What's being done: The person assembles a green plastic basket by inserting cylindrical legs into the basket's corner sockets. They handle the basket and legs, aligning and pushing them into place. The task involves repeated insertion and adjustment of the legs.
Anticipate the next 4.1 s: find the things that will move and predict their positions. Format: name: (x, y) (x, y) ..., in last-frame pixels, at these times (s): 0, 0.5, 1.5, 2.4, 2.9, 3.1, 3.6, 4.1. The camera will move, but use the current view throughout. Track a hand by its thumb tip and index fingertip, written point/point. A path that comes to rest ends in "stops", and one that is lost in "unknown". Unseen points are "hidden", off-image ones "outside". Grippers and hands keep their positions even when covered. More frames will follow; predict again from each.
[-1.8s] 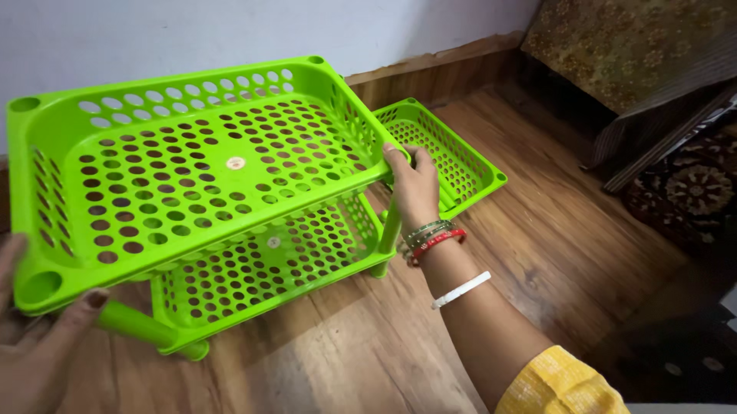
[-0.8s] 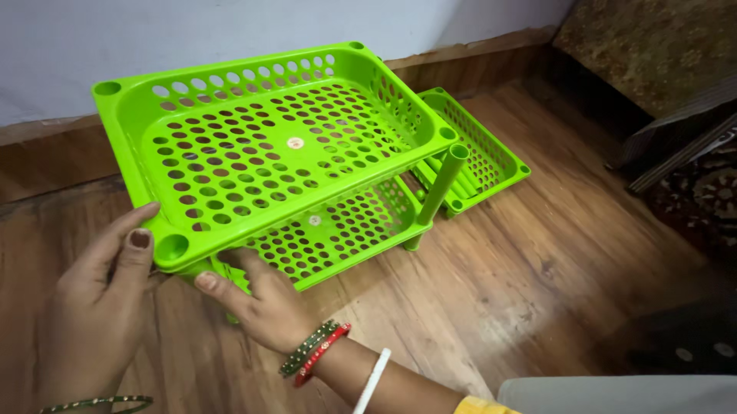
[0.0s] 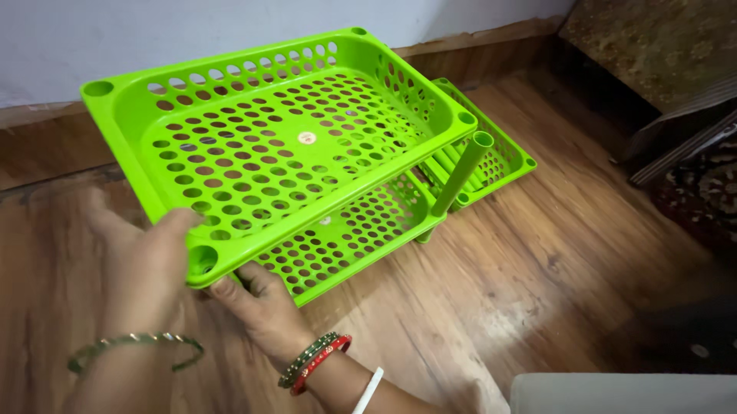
green perforated plastic basket: (295, 138) (303, 130) (272, 101) (311, 76) (404, 13) outside (519, 43) (496, 100)
left hand: (191, 212)/(101, 185) (201, 197)/(185, 162) (153, 179)/(147, 138) (119, 140)/(150, 125) (230, 27)/(251, 9) outside (557, 6)/outside (558, 100)/(523, 63)
right hand: (215, 278)/(203, 261) (223, 268)/(204, 272) (383, 159)/(392, 158) (496, 49)/(482, 49) (580, 20)/(563, 31) (632, 8)/(614, 20) (618, 87)/(612, 94) (564, 135)/(555, 139)

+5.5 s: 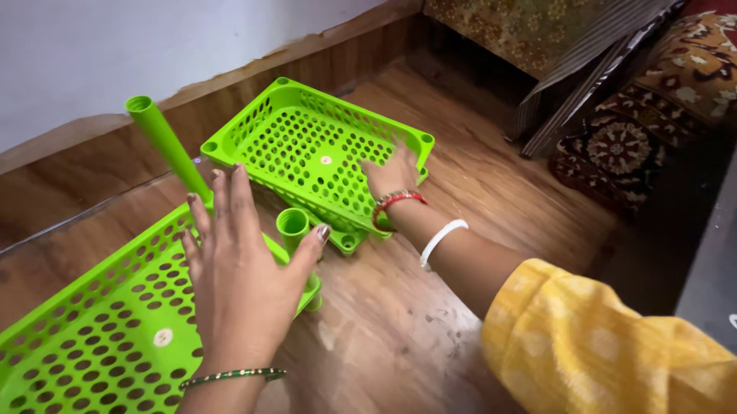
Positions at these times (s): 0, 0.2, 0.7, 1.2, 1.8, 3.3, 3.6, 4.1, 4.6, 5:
green perforated plastic basket: (324, 154) (313, 167) stops
green perforated basket with legs: (159, 337) (159, 337) (159, 337) (159, 337) (67, 406) stops
green cylindrical plastic leg: (296, 239) (296, 239) (296, 239) (296, 239) (225, 331) (228, 320) (227, 321) (231, 318) (233, 316) (239, 320)
left hand: (320, 233)/(232, 168) (266, 274)/(176, 203) (191, 382)/(91, 326) outside/(162, 401) outside/(212, 367) outside/(208, 365) outside/(206, 370) outside/(205, 365) outside/(209, 369) outside/(209, 365)
right hand: (361, 159)/(395, 137) (298, 130)/(284, 160) (120, 224)/(129, 281) (107, 375)/(135, 349) (157, 390)/(191, 382) (221, 396)/(198, 365) (190, 391)/(216, 347) (217, 385)/(204, 352) (202, 395)/(215, 350) (227, 381)/(199, 362)

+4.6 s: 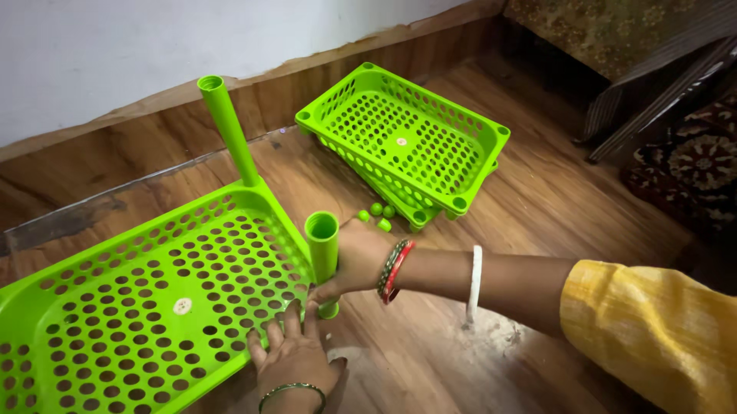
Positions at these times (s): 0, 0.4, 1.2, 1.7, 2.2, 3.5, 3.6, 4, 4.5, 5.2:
green cylindrical plastic leg: (325, 258) (328, 263) (324, 265) (324, 257) (329, 259) (333, 254) (334, 253) (335, 256) (334, 252) (333, 245)
right hand: (317, 305)/(325, 273) (336, 299)/(313, 280) (331, 298)/(307, 281) (316, 297)/(321, 259) (323, 312)/(305, 259) (326, 295)/(331, 263) (332, 293)/(321, 265) (320, 306)/(319, 258) (330, 290)/(309, 261) (327, 281)/(316, 232)

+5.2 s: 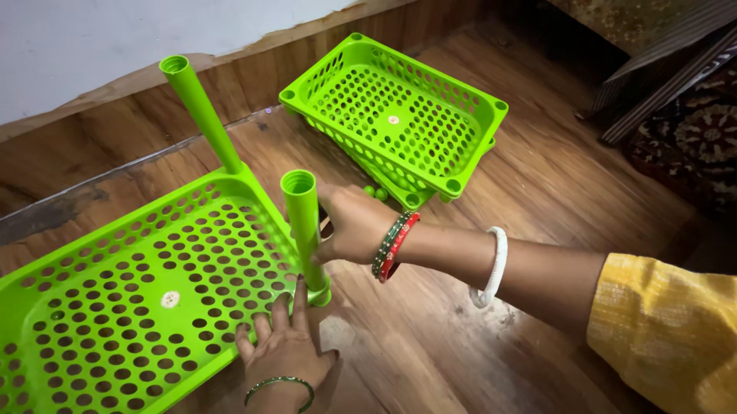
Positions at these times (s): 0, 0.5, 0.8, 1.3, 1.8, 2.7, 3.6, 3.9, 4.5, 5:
green cylindrical plastic leg: (305, 231) (313, 229) (313, 219) (312, 212) (319, 208) (318, 200) (388, 109) (389, 113) (394, 122) (393, 120)
left hand: (336, 360)/(298, 279) (335, 361)/(296, 281) (337, 359)/(297, 279) (338, 358)/(297, 277) (299, 312)/(282, 278) (237, 248)/(289, 221) (314, 134)/(343, 139) (330, 137)/(354, 146) (344, 143)/(364, 152) (328, 143)/(351, 149)
right hand: (311, 265)/(299, 213) (297, 269)/(315, 221) (315, 248)/(304, 187) (299, 249)/(310, 183) (311, 198)/(316, 157) (308, 190)/(307, 157) (375, 116)/(382, 95) (386, 140)/(378, 117) (380, 149)/(388, 139) (377, 148)/(390, 141)

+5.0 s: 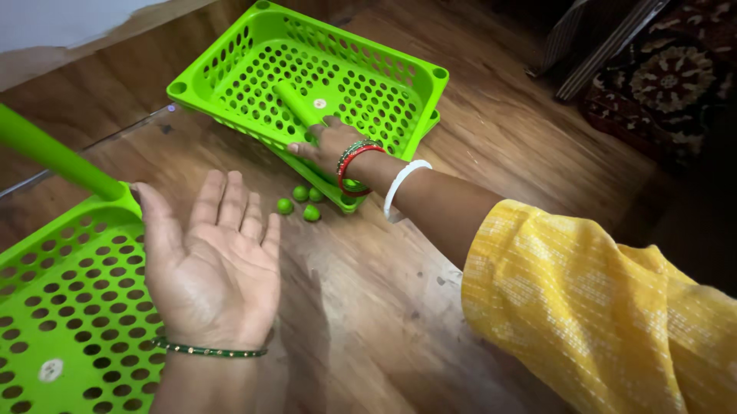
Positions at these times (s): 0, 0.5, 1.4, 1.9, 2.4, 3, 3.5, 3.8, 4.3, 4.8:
green perforated basket with legs: (51, 368) (51, 368) (41, 382) (40, 364) (42, 364) outside (23, 391) (34, 383) (53, 374) (52, 373)
green cylindrical plastic leg: (303, 112) (304, 128) stops
green cylindrical plastic leg: (52, 153) (52, 153) (52, 153) (52, 153) (52, 153) (52, 153) (204, 254) (205, 257) (205, 259) (203, 266)
left hand: (134, 195)/(226, 170) (65, 265)/(159, 222) (51, 391)/(94, 325) (50, 413)/(94, 348) (73, 411)/(111, 347) (154, 363)/(137, 321) (234, 353)/(183, 307) (268, 338)/(225, 307) (287, 354)/(238, 320) (289, 356)/(220, 307)
right hand: (290, 147)/(312, 134) (221, 212)/(209, 188) (234, 335)/(207, 325) (233, 354)/(202, 310) (232, 337)/(211, 307) (221, 301)/(226, 235) (182, 343)/(192, 314) (144, 332)/(180, 321) (196, 354)/(219, 329) (103, 355)/(149, 336)

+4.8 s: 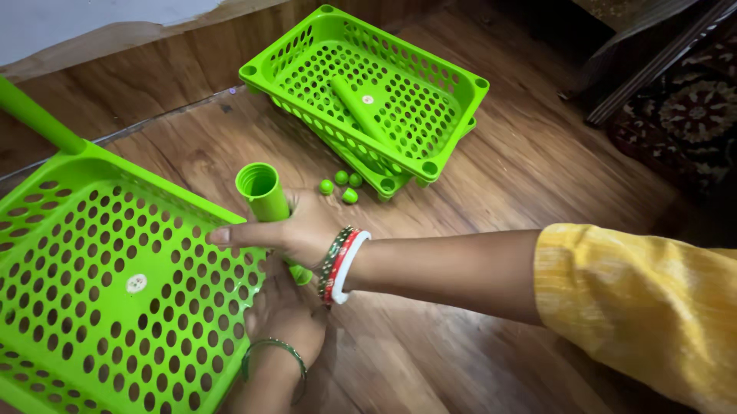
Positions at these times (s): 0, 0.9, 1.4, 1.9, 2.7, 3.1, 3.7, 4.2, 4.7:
green cylindrical plastic leg: (271, 209) (264, 210) (249, 227) (267, 220) (266, 215) (265, 226) stops
left hand: (324, 307)/(269, 256) (319, 292)/(283, 248) (323, 307)/(281, 254) (323, 299)/(288, 257) (316, 303)/(285, 253) (320, 299)/(280, 246) (317, 299)/(276, 243) (317, 294)/(277, 253) (317, 299)/(276, 244)
right hand: (217, 242)/(243, 243) (222, 228)/(245, 232) (254, 266)/(264, 249) (275, 269)/(287, 232) (276, 263)/(287, 228) (288, 274)/(267, 230) (286, 261)/(270, 226) (270, 267)/(279, 220) (283, 267)/(259, 230)

